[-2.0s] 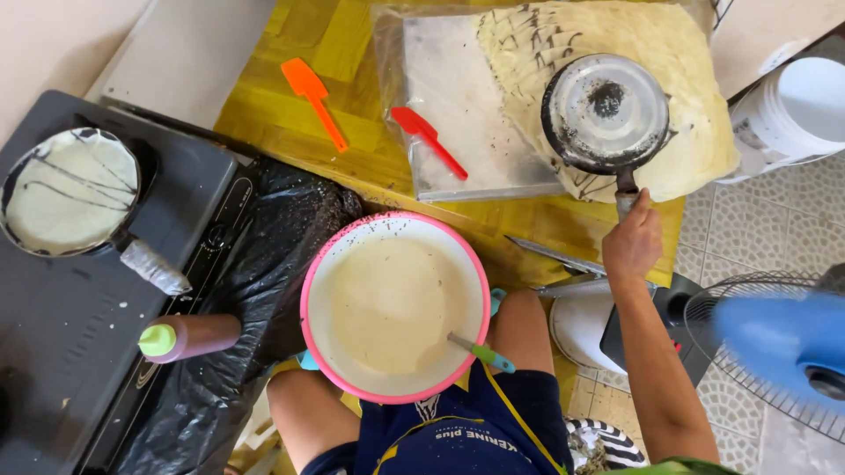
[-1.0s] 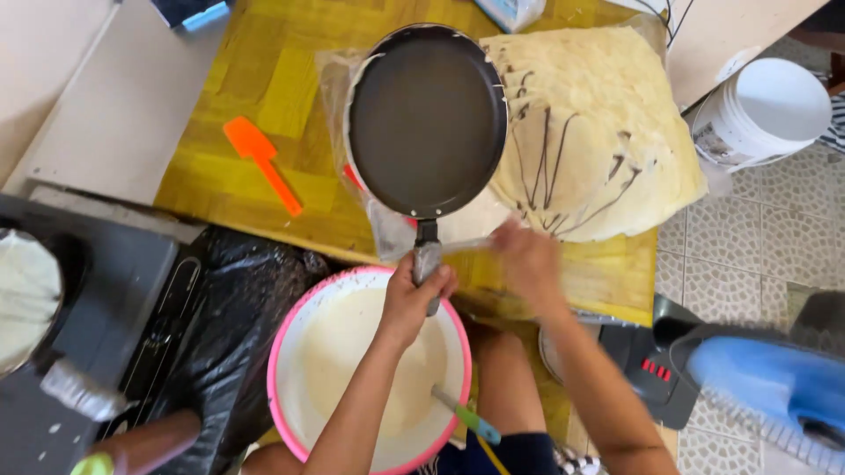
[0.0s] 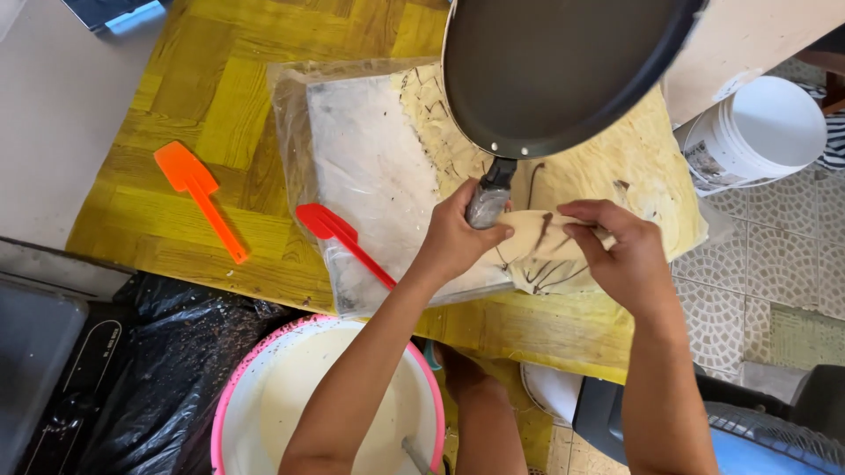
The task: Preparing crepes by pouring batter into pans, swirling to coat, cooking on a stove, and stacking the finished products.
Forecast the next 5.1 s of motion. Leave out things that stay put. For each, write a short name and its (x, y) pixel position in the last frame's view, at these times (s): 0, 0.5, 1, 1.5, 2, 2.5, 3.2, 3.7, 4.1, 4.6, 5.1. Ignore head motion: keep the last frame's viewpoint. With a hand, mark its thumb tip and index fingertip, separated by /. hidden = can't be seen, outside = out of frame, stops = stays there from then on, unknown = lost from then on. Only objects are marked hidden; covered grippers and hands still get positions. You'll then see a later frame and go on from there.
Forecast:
small black frying pan with wrapped handle: (561, 59) (539, 48) (114, 286) outside outside outside outside outside (251, 474) outside outside
metal ladle with green handle: (416, 455) (416, 455) (416, 455) (416, 455) (416, 455) (416, 455) (417, 448) (417, 444) (400, 470) outside outside
thin crepe with chocolate stripes: (539, 235) (527, 215) (518, 193) stops
left hand: (517, 235)/(501, 197) (505, 184)/(485, 146) outside outside outside outside outside outside outside outside outside
right hand: (562, 226)/(556, 208) (571, 194)/(567, 175) (459, 333)/(452, 322) outside outside outside outside (449, 431)/(452, 425) (466, 442)/(464, 441) outside outside

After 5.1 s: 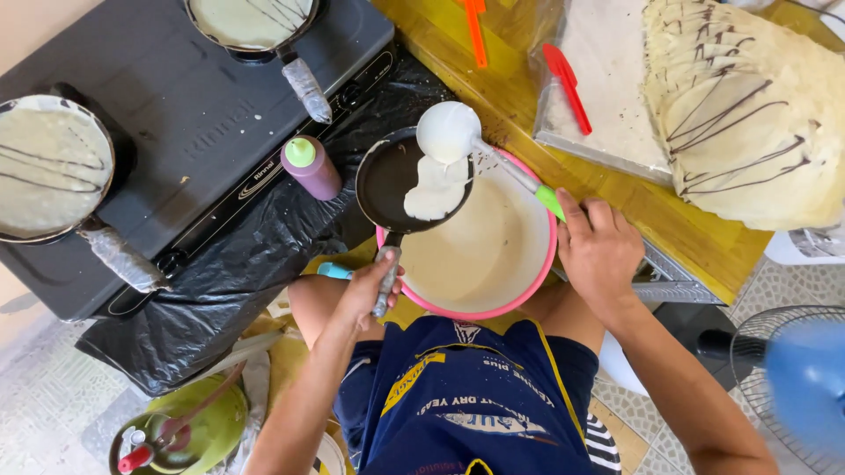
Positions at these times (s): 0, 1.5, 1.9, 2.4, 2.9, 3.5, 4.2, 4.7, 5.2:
small black frying pan with wrapped handle: (413, 181) (525, 212) (463, 205) (468, 219) (439, 196) outside (255, 17) stops
small black frying pan with wrapped handle: (252, 13) (252, 13) (252, 13) (252, 13) (252, 13) outside (809, 129) (786, 96) (634, 19)
metal ladle with green handle: (508, 166) (547, 192) (572, 216) (513, 287) (530, 293) stops
thin crepe with chocolate stripes: (252, 13) (252, 13) (252, 13) (252, 13) (252, 13) outside hidden hidden (768, 102)
thin crepe with chocolate stripes: hidden (524, 214) (464, 205) (448, 201) (433, 197) outside (253, 1) stops
left hand: (393, 252)/(404, 274) (474, 297)/(469, 307) (428, 282)/(408, 283) (397, 276)/(390, 268) (431, 278)/(425, 291) (336, 68)/(345, 87) (431, 207)/(474, 234) (452, 237)/(466, 251) (641, 190)/(621, 176)
right hand: (571, 216)/(561, 197) (599, 257)/(601, 231) (602, 267)/(612, 246) (525, 303)/(533, 302) (425, 164)/(423, 141) (479, 48)/(440, 54) (705, 260)/(722, 258) (752, 232)/(790, 200) (644, 157)/(602, 174)

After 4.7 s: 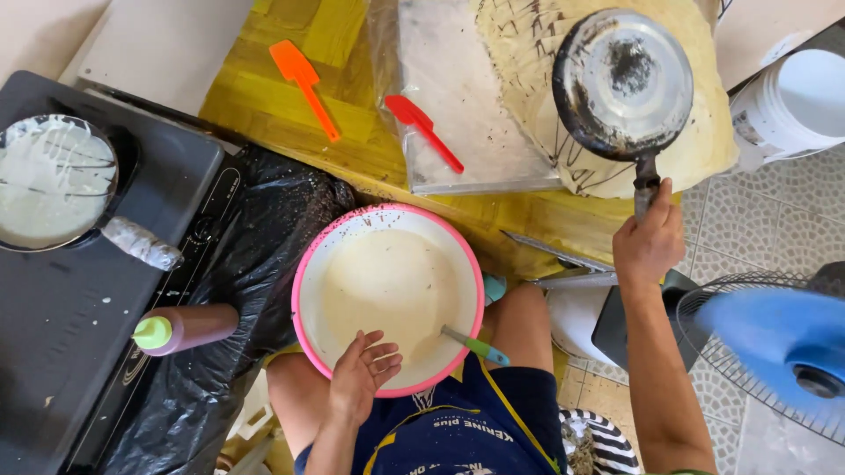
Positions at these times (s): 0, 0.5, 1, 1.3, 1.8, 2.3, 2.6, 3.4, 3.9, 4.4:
small black frying pan with wrapped handle: (622, 84) (433, 73) outside outside outside outside outside outside (395, 319) (389, 318)
chocolate squeeze bottle with green cap: (186, 327) (186, 327) (186, 327) (186, 327) (186, 327) (186, 327) (186, 327) (202, 297) (437, 285) (497, 325)
thin crepe with chocolate stripes: hidden (598, 108) (585, 114) (592, 112) (597, 116) (585, 116) (577, 110) stops
left hand: (359, 332)/(383, 334) (512, 235)/(494, 220) (559, 119)/(534, 98) (591, 89)/(565, 60) (572, 105)/(567, 77) (591, 75)/(573, 46) (506, 157)/(485, 151) outside (390, 404)/(391, 422) (387, 409)/(392, 427)
right hand: (648, 219)/(667, 182) (506, 197)/(474, 224) (624, 89)/(630, 83) (616, 97)/(612, 91) (614, 112)/(615, 105) (639, 102)/(634, 95) (605, 177)/(611, 161) (178, 318)/(201, 264) (443, 330)/(432, 276) (453, 357)/(476, 303)

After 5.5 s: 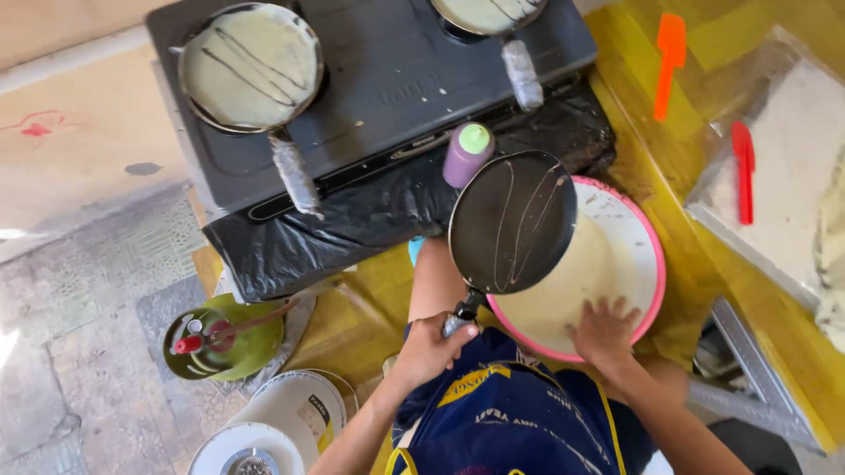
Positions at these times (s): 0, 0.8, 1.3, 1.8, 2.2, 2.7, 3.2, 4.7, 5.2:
small black frying pan with wrapped handle: (512, 222) (568, 235) (563, 201) (596, 190) (627, 268) (644, 269) (605, 252) (269, 64) (256, 81)
small black frying pan with wrapped handle: (251, 67) (251, 67) (251, 67) (251, 67) (251, 67) (251, 67) (251, 67) (434, 8) (814, 281)
metal ladle with green handle: hidden (661, 318) (672, 251) (666, 273) (672, 282) (693, 289) (633, 326) (615, 362) (615, 362)
thin crepe with chocolate stripes: (251, 67) (251, 67) (251, 67) (251, 67) (251, 67) (251, 67) (251, 67) (423, 7) (839, 281)
left hand: (475, 327)/(460, 341) (514, 284)/(488, 293) (524, 263)/(513, 287) (567, 286)/(560, 302) (592, 309)/(565, 321) (574, 334)/(556, 343) (523, 298)/(499, 292) (319, 152)/(333, 173) (300, 196)/(256, 155)
right hand: (571, 315)/(585, 298) (729, 388)/(729, 363) (719, 335)/(732, 307) (726, 362)/(731, 332) (705, 360)/(723, 337) (719, 369)/(743, 346) (668, 373)/(669, 363) (540, 173)/(504, 177) (767, 411)/(748, 378)

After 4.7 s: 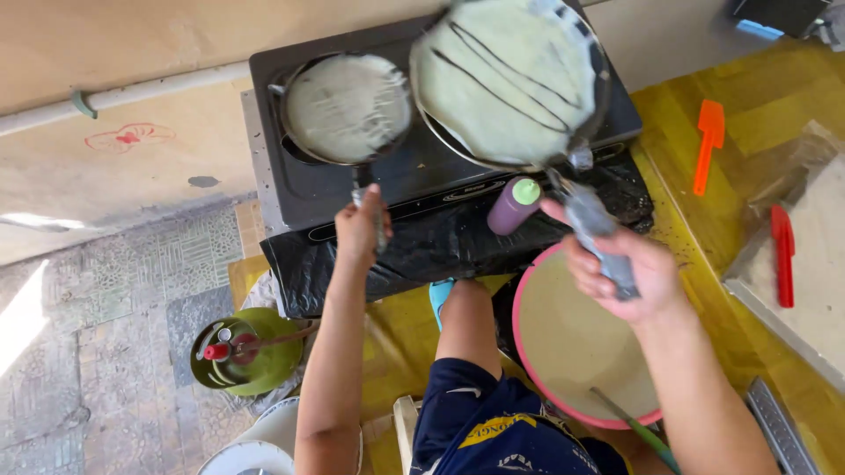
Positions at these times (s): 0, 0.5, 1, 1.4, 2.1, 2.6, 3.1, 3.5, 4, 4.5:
small black frying pan with wrapped handle: (508, 82) outside outside outside (435, 207) (544, 286) (679, 374) (581, 248) (481, 236) (602, 313)
chocolate squeeze bottle with green cap: (514, 206) (514, 206) (514, 206) (514, 206) (514, 206) (648, 323) (758, 454) (696, 332) (588, 263) (505, 210)
metal ladle with green handle: (631, 424) (631, 424) (631, 424) (631, 424) (631, 424) (631, 424) (631, 424) (631, 424) (643, 416) (655, 408)
thin crepe with chocolate stripes: (504, 82) outside outside outside stops
left hand: (379, 188)/(387, 208) (352, 226)/(327, 185) unknown
right hand: (597, 233)/(562, 232) outside/(787, 469) outside outside (514, 254)/(555, 227) (621, 327)/(652, 289) (733, 467)/(750, 446) (673, 329)/(710, 307) (526, 271)/(544, 236) (687, 438)/(685, 438)

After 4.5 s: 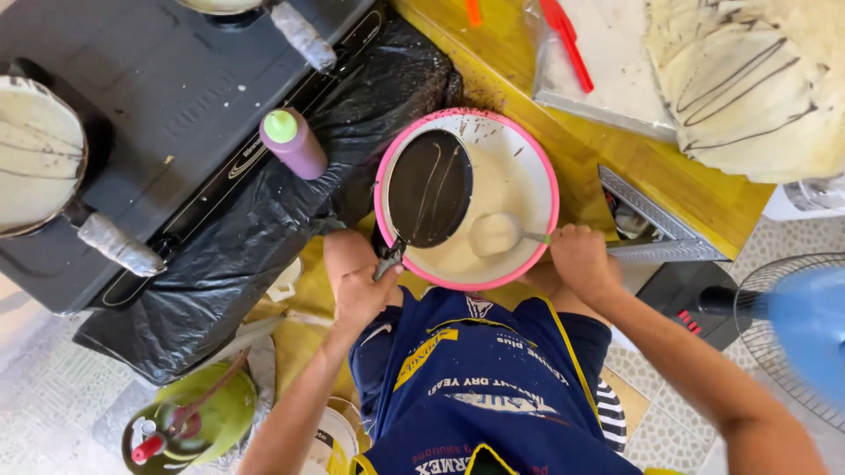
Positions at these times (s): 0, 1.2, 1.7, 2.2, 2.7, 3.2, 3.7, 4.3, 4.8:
small black frying pan with wrapped handle: (227, 4) (227, 4) (227, 4) (227, 4) (227, 4) (227, 4) (227, 4) outside (656, 81)
small black frying pan with wrapped handle: (430, 187) (422, 146) (502, 153) (530, 174) (465, 174) (471, 185) (453, 166) outside outside
metal ladle with green handle: (528, 236) (510, 148) (529, 170) (577, 172) (563, 204) (514, 256) (530, 264) stops
thin crepe with chocolate stripes: (227, 4) (227, 4) (227, 4) (227, 4) (227, 4) (227, 4) (227, 4) outside (656, 76)
left hand: (399, 268)/(381, 288) (409, 239)/(421, 263) (460, 208)/(458, 236) (469, 265)/(461, 280) (421, 252)/(398, 260) (407, 251)/(394, 266) (415, 254)/(395, 260) (336, 63)/(355, 98) (273, 19)/(296, 39)
right hand: (565, 243)/(564, 244) (589, 194)/(570, 172) (588, 227)/(585, 197) (620, 244)/(626, 210) (603, 248)/(602, 227) (525, 268)/(534, 262) (483, 166)/(479, 154) outside (674, 210)/(641, 188)

